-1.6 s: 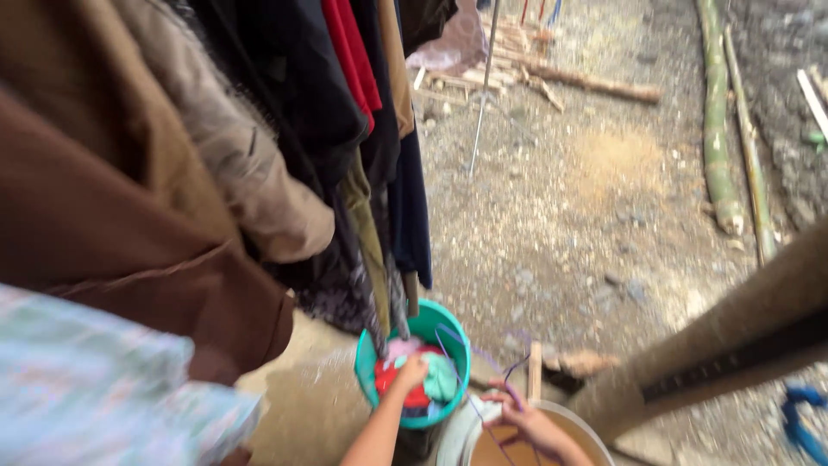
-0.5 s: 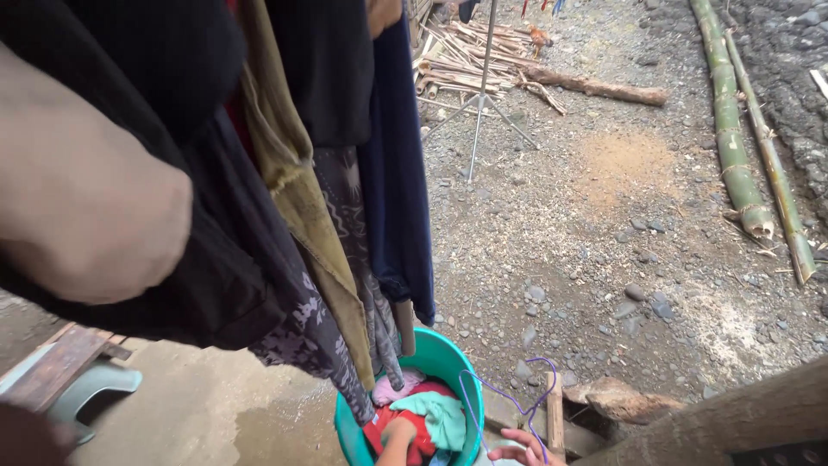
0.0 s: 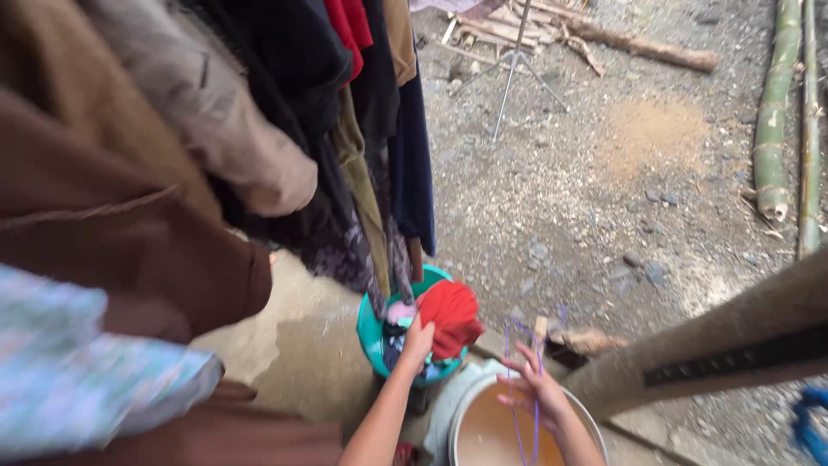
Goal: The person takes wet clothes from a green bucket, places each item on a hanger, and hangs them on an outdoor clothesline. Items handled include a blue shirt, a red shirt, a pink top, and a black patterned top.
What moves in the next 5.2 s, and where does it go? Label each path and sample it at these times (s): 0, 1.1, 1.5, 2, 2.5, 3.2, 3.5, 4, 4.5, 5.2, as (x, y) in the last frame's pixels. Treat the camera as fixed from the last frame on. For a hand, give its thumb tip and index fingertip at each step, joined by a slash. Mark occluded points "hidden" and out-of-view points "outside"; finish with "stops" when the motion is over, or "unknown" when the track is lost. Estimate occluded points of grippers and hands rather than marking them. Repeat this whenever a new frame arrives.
red shirt: (449, 317) (514, 415) (543, 458) outside outside outside outside outside outside outside
purple wire hanger: (530, 382) (580, 411) outside outside (676, 464) outside outside outside outside outside
left hand: (435, 318)/(436, 300) (474, 363)/(496, 351) (503, 412)/(526, 408) (567, 463)/outside (499, 456)/(529, 441) outside outside outside outside outside
right hand: (527, 362)/(518, 346) (571, 440)/(550, 406) (582, 448)/(571, 423) outside outside/(612, 465) outside outside outside outside outside

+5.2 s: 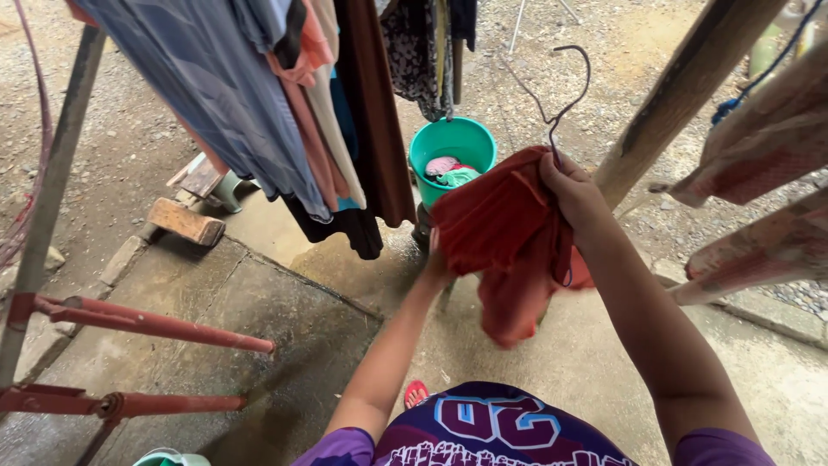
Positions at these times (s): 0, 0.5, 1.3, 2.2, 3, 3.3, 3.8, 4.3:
red shirt: (511, 239) (515, 266) (435, 288) (468, 292) (500, 293) (482, 298) (438, 292) (407, 297)
purple wire hanger: (550, 136) (640, 166) (515, 250) (522, 219) (501, 242) (510, 232) (518, 228) (520, 245)
left hand: (476, 257)/(463, 221) (419, 241)/(430, 231) (439, 223)/(458, 228) (392, 244)/(385, 252) (417, 247)/(433, 238) (448, 235)/(457, 212) (443, 215)/(436, 209) (436, 231)/(431, 223)
right hand: (551, 157)/(533, 156) (618, 186)/(604, 191) (507, 235)/(490, 231) (521, 221)/(505, 214) (510, 247)/(501, 244) (525, 238)/(518, 237) (511, 259)/(515, 255) (439, 275)/(420, 275)

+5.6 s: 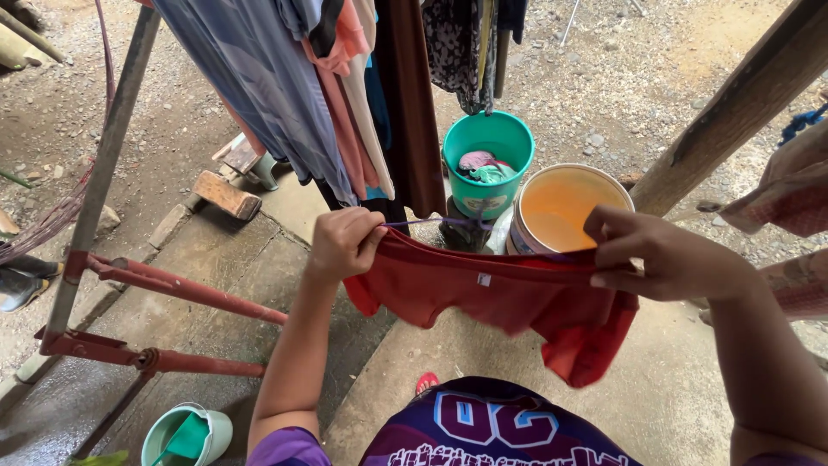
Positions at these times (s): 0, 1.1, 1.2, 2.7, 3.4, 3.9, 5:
red shirt: (498, 295) (509, 294) (502, 296) outside outside outside outside
purple wire hanger: (485, 233) (483, 224) (480, 219) outside hidden hidden outside
left hand: (387, 221)/(380, 222) (399, 240)/(384, 227) (392, 249)/(384, 235) outside outside outside outside
right hand: (590, 283)/(602, 277) (598, 248)/(574, 246) (596, 248)/(572, 245) outside outside outside outside/(507, 7)

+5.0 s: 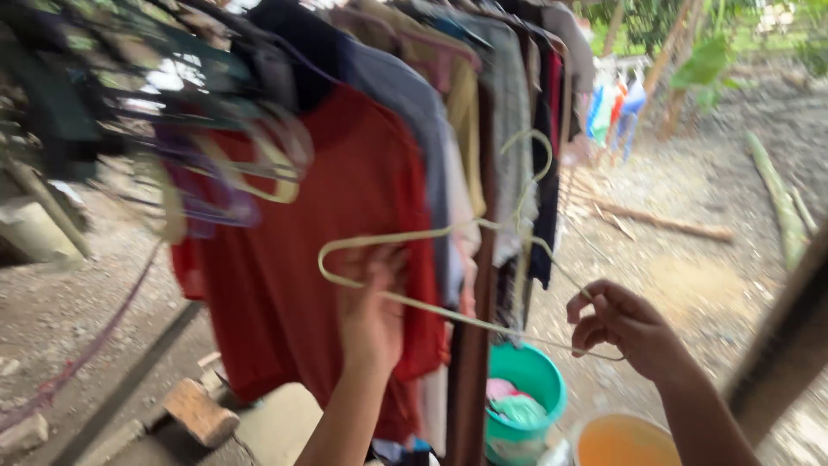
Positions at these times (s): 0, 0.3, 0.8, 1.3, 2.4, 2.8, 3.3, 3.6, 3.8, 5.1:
pale yellow-green wire hanger: (479, 272) (582, 358) (631, 427) (591, 420) (560, 395) (566, 384) (616, 390) (636, 423) (662, 395) (634, 372)
pink top: (499, 388) (499, 388) (499, 388) (499, 388) (508, 364) (510, 369) (585, 362) (622, 365) (630, 361) hidden
left hand: (374, 270)/(363, 239) (457, 354)/(459, 335) (515, 363)/(520, 360) (544, 342)/(549, 344) (517, 379)/(492, 360) (521, 378)/(504, 367) (575, 379)/(574, 356) (626, 373)/(612, 341) (617, 357)/(601, 349) (668, 446)/(665, 461)
right hand: (601, 298)/(582, 306) (670, 390)/(653, 384) (679, 442)/(664, 435) (611, 407)/(606, 404) (587, 402)/(573, 399) (589, 392)/(579, 389) (613, 381)/(603, 381) (637, 382)/(610, 383) (647, 372)/(649, 373) (635, 419)/(646, 416)

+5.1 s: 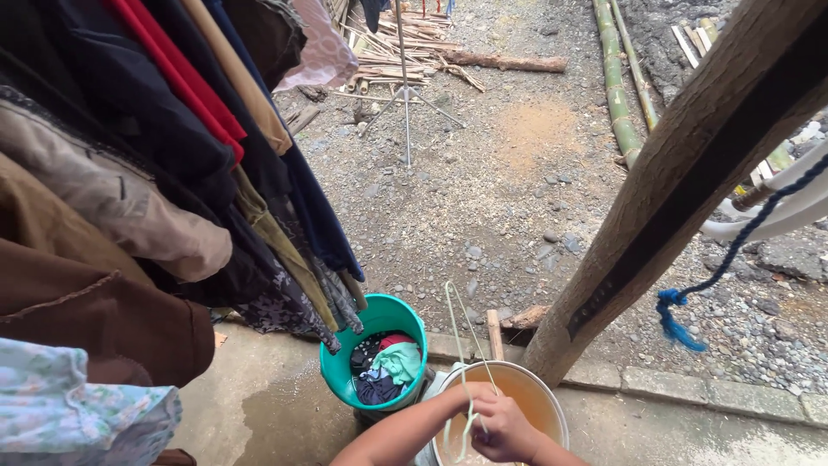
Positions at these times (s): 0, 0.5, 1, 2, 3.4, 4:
pale yellow-green wire hanger: (466, 369) (487, 357) (480, 388) (532, 403) outside outside
pink top: hidden (465, 399) (460, 399) outside outside outside
left hand: (516, 398)/(517, 411) (454, 375)/(466, 384) (447, 378)/(448, 374) outside/(410, 445) outside outside
right hand: (474, 437)/(483, 433) (492, 385)/(488, 377) (487, 389)/(485, 376) (528, 416)/(508, 417) outside outside

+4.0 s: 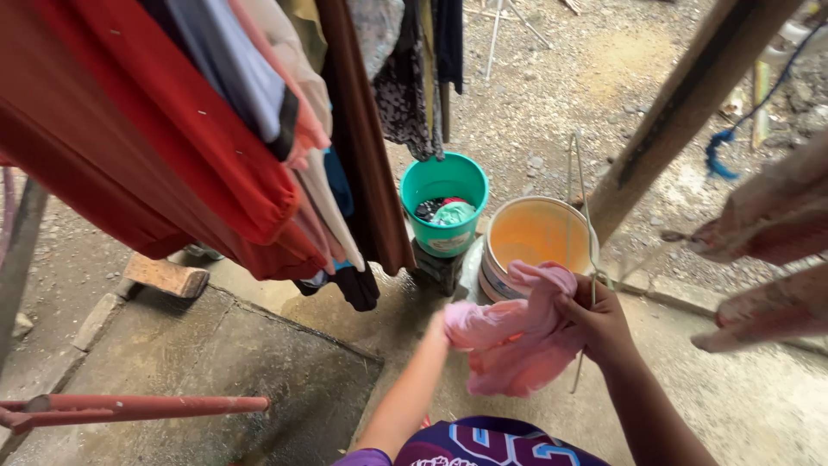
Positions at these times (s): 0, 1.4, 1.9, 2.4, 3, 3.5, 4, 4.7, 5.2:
pale yellow-green wire hanger: (585, 259) (498, 258) (503, 255) (554, 225) (569, 230) (539, 287) (519, 259) (545, 201) (496, 236)
pink top: (517, 334) (492, 345) (484, 323) (499, 333) (521, 329) (495, 316) (500, 329) (480, 301) (475, 316)
left hand: (468, 298)/(483, 298) (464, 310)/(466, 308) (482, 284)/(485, 282) (465, 293)/(437, 291) (500, 285)/(492, 273) (412, 224)/(438, 209) (473, 258)/(480, 244) (418, 214)/(423, 209) (385, 209)/(375, 223)
right hand: (559, 300)/(551, 288) (507, 279)/(495, 281) (523, 277)/(515, 277) (553, 260)/(547, 264) (575, 264)/(564, 267) (582, 292)/(553, 292) (540, 283)/(539, 256) (588, 313)/(584, 312) (595, 318)/(591, 305)

